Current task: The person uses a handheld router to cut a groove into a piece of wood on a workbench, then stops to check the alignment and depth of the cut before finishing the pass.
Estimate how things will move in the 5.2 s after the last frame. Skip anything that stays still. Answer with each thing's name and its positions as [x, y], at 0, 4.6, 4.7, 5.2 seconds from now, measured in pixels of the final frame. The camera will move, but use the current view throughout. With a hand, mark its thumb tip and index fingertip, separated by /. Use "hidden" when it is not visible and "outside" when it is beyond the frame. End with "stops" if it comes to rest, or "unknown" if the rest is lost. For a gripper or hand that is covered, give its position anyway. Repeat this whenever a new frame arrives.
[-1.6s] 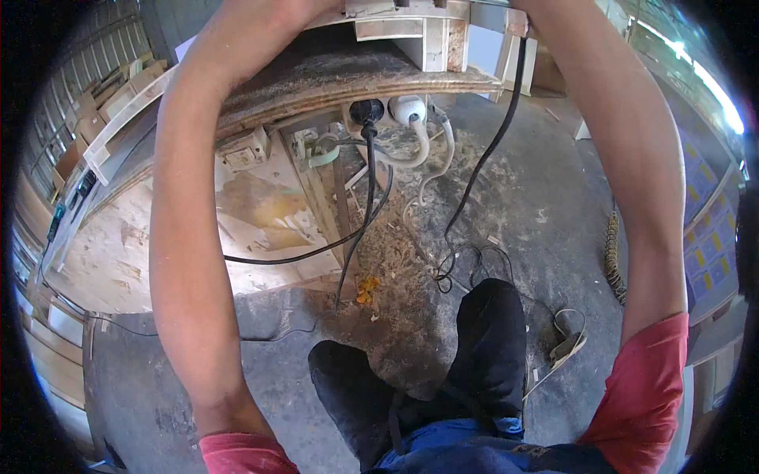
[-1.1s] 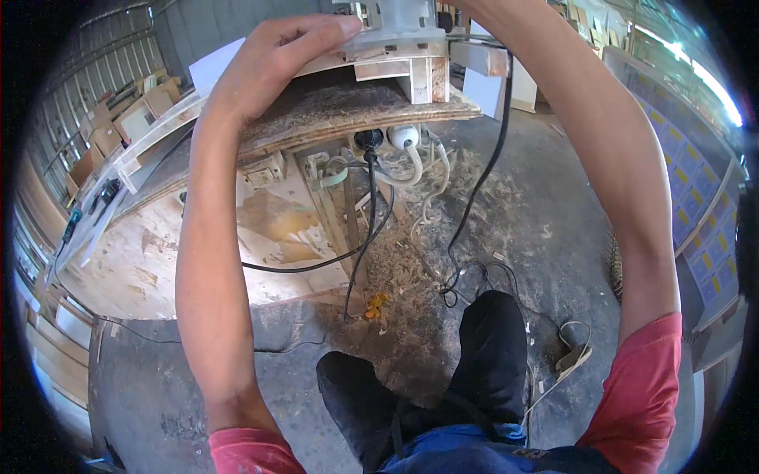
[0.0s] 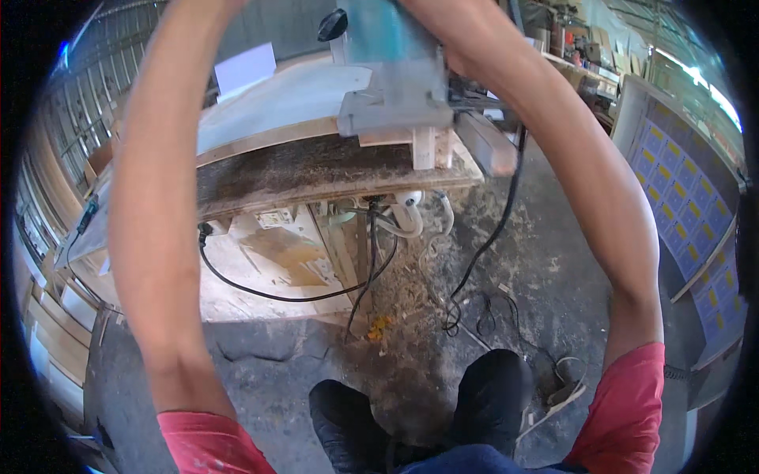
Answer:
teal handheld trim router: [389, 36] [411, 16] [412, 16] [420, 4]
left hand: outside [291, 110]/[272, 102] stops
right hand: outside outside outside/[412, 5] outside/[415, 16]

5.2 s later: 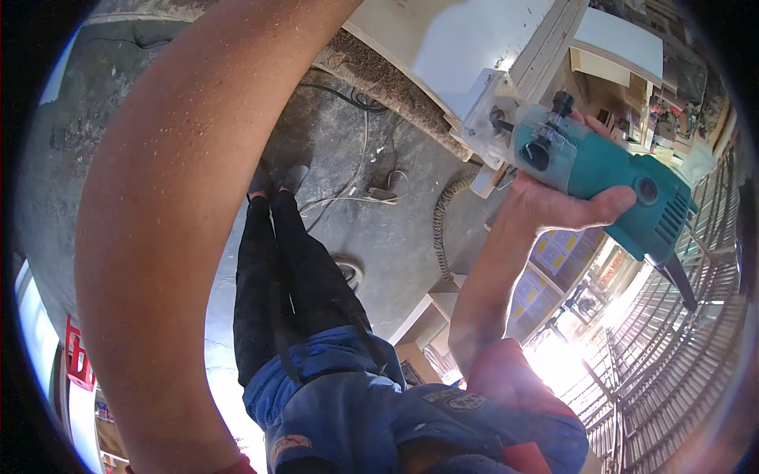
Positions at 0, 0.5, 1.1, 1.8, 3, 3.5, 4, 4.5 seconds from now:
teal handheld trim router: [591, 168] [580, 184] [624, 68] [600, 28] outside outside hidden hidden
left hand: outside outside outside outside [495, 17]/outside outside outside unknown
right hand: [635, 204]/[599, 128] [619, 223]/[597, 145] [633, 64]/[629, 58] [642, 25]/[633, 21] unknown

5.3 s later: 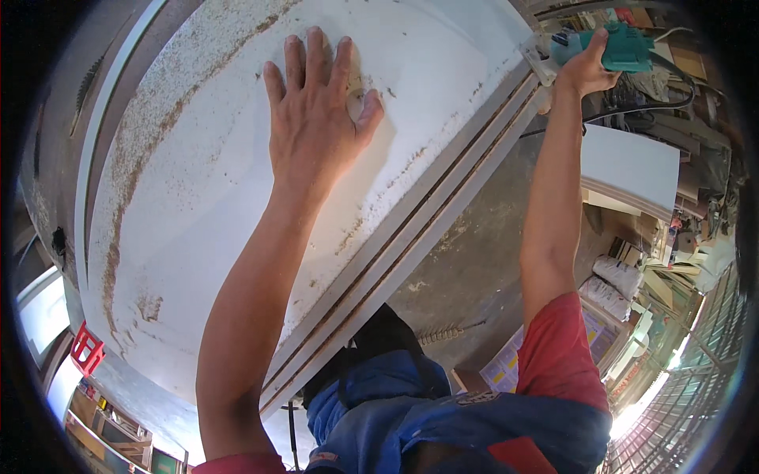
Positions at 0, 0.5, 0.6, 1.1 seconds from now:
teal handheld trim router: [591, 50] [592, 43] [594, 42] [618, 165]
left hand: [369, 93]/[344, 43] [364, 93]/[346, 44] [362, 94]/[346, 44] [346, 91]/[335, 43]
right hand: [599, 35]/[614, 38] [601, 28]/[614, 31] [600, 27]/[613, 29] [643, 175]/[632, 157]

